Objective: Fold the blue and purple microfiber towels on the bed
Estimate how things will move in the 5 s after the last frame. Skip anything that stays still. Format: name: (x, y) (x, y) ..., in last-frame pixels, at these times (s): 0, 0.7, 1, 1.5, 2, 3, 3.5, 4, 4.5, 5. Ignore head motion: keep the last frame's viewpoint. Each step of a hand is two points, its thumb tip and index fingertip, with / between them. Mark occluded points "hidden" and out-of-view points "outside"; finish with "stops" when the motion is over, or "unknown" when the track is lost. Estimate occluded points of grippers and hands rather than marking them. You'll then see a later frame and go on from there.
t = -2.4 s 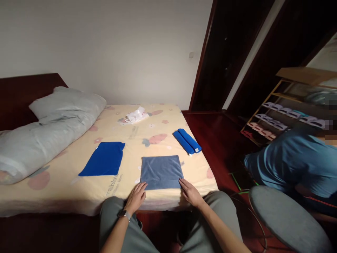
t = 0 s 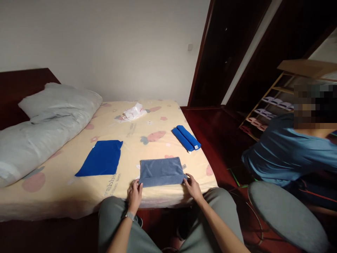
left hand: (141, 185)/(139, 180) (142, 185)/(143, 179) (158, 191)/(160, 180) (155, 189)/(156, 178) (143, 188)/(147, 179) (140, 183)/(142, 178) (142, 181)/(139, 176) (141, 178)/(142, 173) (154, 183)/(157, 174) (148, 180)/(152, 171)
right hand: (185, 178)/(185, 174) (185, 176)/(184, 174) (182, 180)/(180, 172) (175, 186)/(173, 175) (183, 184)/(179, 175) (187, 180)/(183, 177) (186, 179)/(184, 174) (187, 173)/(184, 170) (177, 180)/(174, 172) (182, 181)/(177, 171)

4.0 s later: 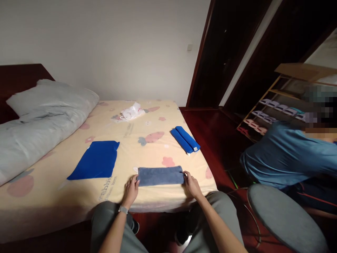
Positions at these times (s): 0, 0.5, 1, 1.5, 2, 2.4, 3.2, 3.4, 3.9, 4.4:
gray-purple microfiber towel: (161, 176) (160, 175) (160, 174) (160, 170) (160, 167) (160, 166) (164, 173) (162, 176) stops
left hand: (138, 181)/(139, 176) (152, 187)/(155, 177) (145, 184)/(149, 174) (141, 172)/(141, 170) (143, 165)/(140, 168) (143, 163)/(141, 164) (143, 173)/(141, 169) (139, 177)/(137, 172) (156, 181)/(157, 171) (141, 185)/(142, 174)
right hand: (186, 177)/(183, 173) (176, 184)/(172, 175) (180, 184)/(175, 174) (181, 173)/(180, 170) (179, 165)/(180, 166) (180, 164)/(182, 166) (185, 172)/(185, 171) (184, 173)/(183, 171) (165, 180)/(161, 169) (180, 179)/(175, 170)

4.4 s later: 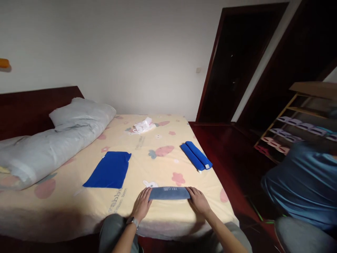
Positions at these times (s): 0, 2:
gray-purple microfiber towel: (170, 193) (186, 156)
left hand: (150, 199)/(153, 188) (164, 217)/(164, 225)
right hand: (191, 198)/(186, 187) (196, 170)/(193, 166)

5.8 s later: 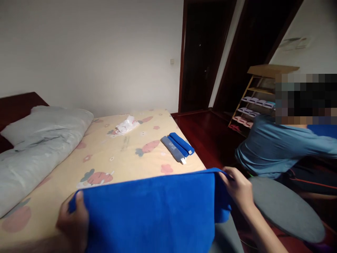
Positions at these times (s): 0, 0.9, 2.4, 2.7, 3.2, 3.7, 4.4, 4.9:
blue microfiber towel: (153, 213) (159, 181) (159, 188) (160, 186) (154, 187) (141, 196) (139, 200) (140, 205)
right hand: (219, 172)/(221, 170) (207, 181)/(208, 185) (199, 164)/(201, 169) (198, 160)/(199, 162) (183, 153)/(186, 156) (131, 168)/(129, 167) (121, 175)/(122, 175) (159, 172)/(160, 170)

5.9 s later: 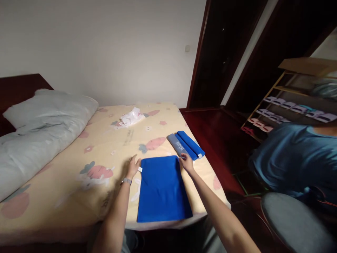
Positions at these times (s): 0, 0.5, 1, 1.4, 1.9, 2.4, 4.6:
blue microfiber towel: (162, 188) (163, 191) stops
left hand: (143, 158)/(141, 160) (141, 216)/(139, 224) (141, 224)/(137, 225) (141, 229)/(142, 220) (141, 226)/(142, 222) (144, 221)/(143, 223) (143, 223)/(144, 221)
right hand: (178, 156)/(180, 156) (191, 213)/(192, 218) (196, 216)/(195, 215) (193, 219)/(190, 212) (198, 197)/(197, 191) (185, 161)/(192, 147) unknown

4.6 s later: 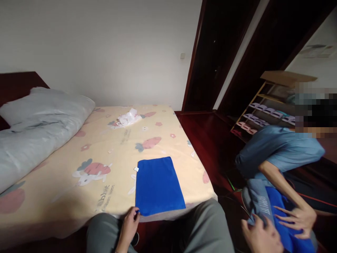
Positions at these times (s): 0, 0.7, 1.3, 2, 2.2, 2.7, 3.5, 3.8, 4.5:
blue microfiber towel: (158, 186) (158, 185) (157, 179) (157, 181) (157, 182) (158, 181) (157, 179) stops
left hand: (139, 212)/(140, 211) (137, 208)/(137, 208) (136, 199)/(136, 197) (136, 200)/(137, 200) (136, 203)/(137, 202) (137, 206)/(139, 198) (136, 200)/(136, 195) (135, 193)/(135, 189) (146, 201)/(148, 192)

